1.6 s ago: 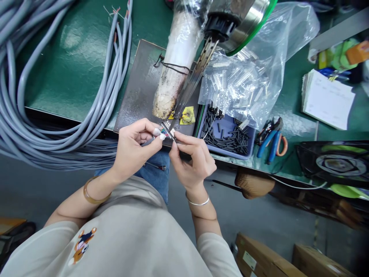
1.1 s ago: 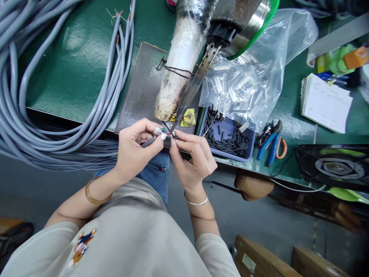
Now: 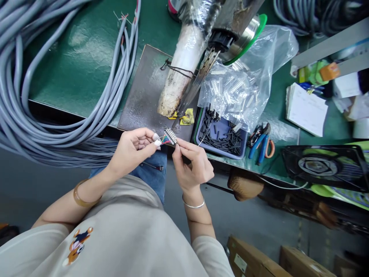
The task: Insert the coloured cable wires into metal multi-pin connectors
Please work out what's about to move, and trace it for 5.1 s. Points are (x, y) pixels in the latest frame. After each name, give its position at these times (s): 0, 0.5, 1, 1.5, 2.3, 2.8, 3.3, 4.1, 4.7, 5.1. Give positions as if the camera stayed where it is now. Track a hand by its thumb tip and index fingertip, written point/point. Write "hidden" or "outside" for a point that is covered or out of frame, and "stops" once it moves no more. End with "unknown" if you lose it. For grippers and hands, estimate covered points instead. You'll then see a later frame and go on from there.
grey cable with metal multi-pin connector: (168, 138) (170, 153) (157, 243) (171, 155) (165, 164) (163, 173) (167, 153) (165, 143) (165, 132) (168, 128)
thin silver solder wire: (205, 135) (212, 137) (231, 132) (210, 134) (202, 134) hidden hidden hidden (202, 126) (204, 123)
left hand: (164, 145)/(159, 141) (162, 158)/(163, 159) (145, 236)/(150, 239) (170, 159)/(164, 156) (167, 174)/(163, 158) (162, 182)/(164, 161) (165, 157)/(157, 154) (167, 151)/(159, 149) (164, 140)/(162, 142) (165, 133)/(165, 136)
right hand: (175, 146)/(175, 152) (184, 158)/(181, 152) (219, 132)/(219, 135) (199, 148)/(197, 149) (169, 161)/(164, 162) (162, 170)/(164, 173) unknown

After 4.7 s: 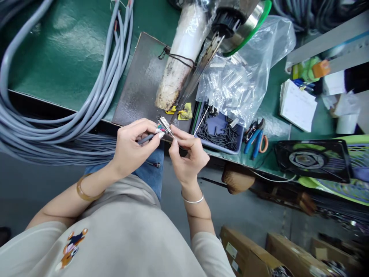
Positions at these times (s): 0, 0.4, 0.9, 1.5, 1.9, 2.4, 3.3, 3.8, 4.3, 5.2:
grey cable with metal multi-pin connector: (163, 127) (166, 122) (166, 122) (165, 122) (165, 122) (171, 147) (175, 160) (173, 165) (167, 155) (171, 161)
thin silver solder wire: (201, 121) (204, 117) (204, 116) (204, 115) (203, 116) (207, 123) (215, 138) (205, 130) (203, 133) (203, 127)
left hand: (161, 135)/(159, 137) (162, 128)/(162, 131) (164, 127)/(162, 130) (163, 127)/(162, 131) (164, 128)/(161, 131) (170, 155)/(164, 157) (157, 170)/(164, 163) (153, 172)/(163, 165) (150, 167)/(159, 162) (154, 170)/(161, 165)
right hand: (173, 141)/(174, 146) (176, 135)/(177, 141) (174, 134)/(174, 139) (171, 133)/(172, 139) (171, 133)/(170, 137) (184, 138)/(186, 140) (193, 156)/(185, 156) (176, 153)/(174, 158) (180, 157)/(174, 151) (180, 156)/(175, 150)

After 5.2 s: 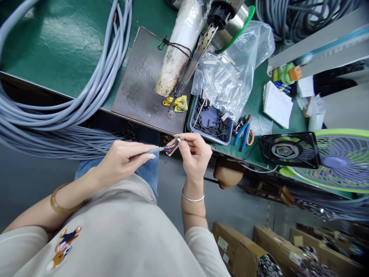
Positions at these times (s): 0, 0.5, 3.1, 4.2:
grey cable with exposed coloured wires: hidden hidden (195, 68) (161, 136)
left hand: (154, 155)/(160, 151) (151, 152)/(148, 165) (149, 128)/(159, 129) (160, 137)/(158, 142)
right hand: (178, 141)/(173, 137) (169, 137)/(168, 142) (272, 154)/(251, 143) (164, 137)/(166, 147)

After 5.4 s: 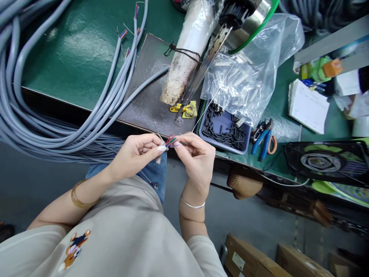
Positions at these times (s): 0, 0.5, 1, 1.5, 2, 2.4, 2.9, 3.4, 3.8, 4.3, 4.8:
left hand: (170, 149)/(164, 154) (169, 151)/(164, 156) (170, 145)/(161, 146) (172, 149)/(165, 149) (171, 146)/(160, 149) (169, 143)/(158, 148) (168, 142)/(157, 147) (171, 146)/(159, 148) (172, 150)/(165, 152) (169, 149)/(161, 155) (166, 150)/(164, 152)
right hand: (173, 141)/(169, 141) (173, 142)/(170, 144) (172, 144)/(170, 146) (173, 141)/(171, 142) (171, 141)/(170, 141) (169, 141)/(170, 141) (168, 142)/(168, 144) (166, 142)/(166, 145) (167, 144)/(168, 147) (165, 148)/(169, 151) (169, 145)/(168, 145)

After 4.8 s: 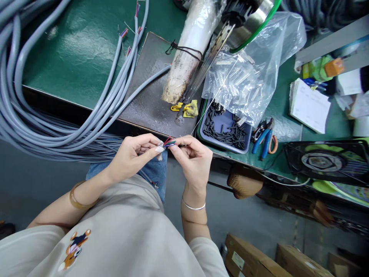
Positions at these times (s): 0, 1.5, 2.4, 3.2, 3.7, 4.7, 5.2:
thin silver solder wire: (202, 116) (202, 117) (202, 117) (205, 115) (204, 117) (216, 120) (207, 125)
left hand: (167, 149)/(165, 151) (167, 150)/(166, 150) (169, 153)/(168, 150) (165, 150)/(168, 152) (166, 147)/(163, 150) (166, 146)/(157, 149) (165, 150)/(159, 153)
right hand: (170, 144)/(169, 144) (171, 144)/(170, 147) (170, 146)/(171, 150) (171, 147)/(171, 151) (179, 144)/(173, 145) (190, 147)/(188, 147) (175, 148)/(172, 150)

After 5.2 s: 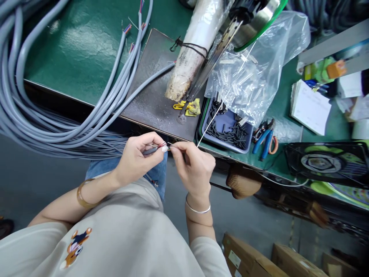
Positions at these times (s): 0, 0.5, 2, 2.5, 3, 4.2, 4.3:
grey cable with exposed coloured wires: (165, 146) (161, 143) (161, 149) (165, 155) (169, 160) (164, 140) (166, 139)
thin silver solder wire: (210, 123) (206, 118) (207, 130) hidden hidden (234, 136) (228, 125)
small silver clippers: hidden hidden hidden hidden (246, 120) (256, 146) (219, 151)
left hand: (167, 148)/(161, 151) (168, 145)/(158, 147) (167, 153)/(157, 153) (168, 155)/(164, 161) (174, 163)/(167, 167) (171, 143)/(161, 144) (173, 141)/(164, 143)
right hand: (177, 146)/(174, 148) (169, 144)/(166, 146) (178, 154)/(178, 155) unknown

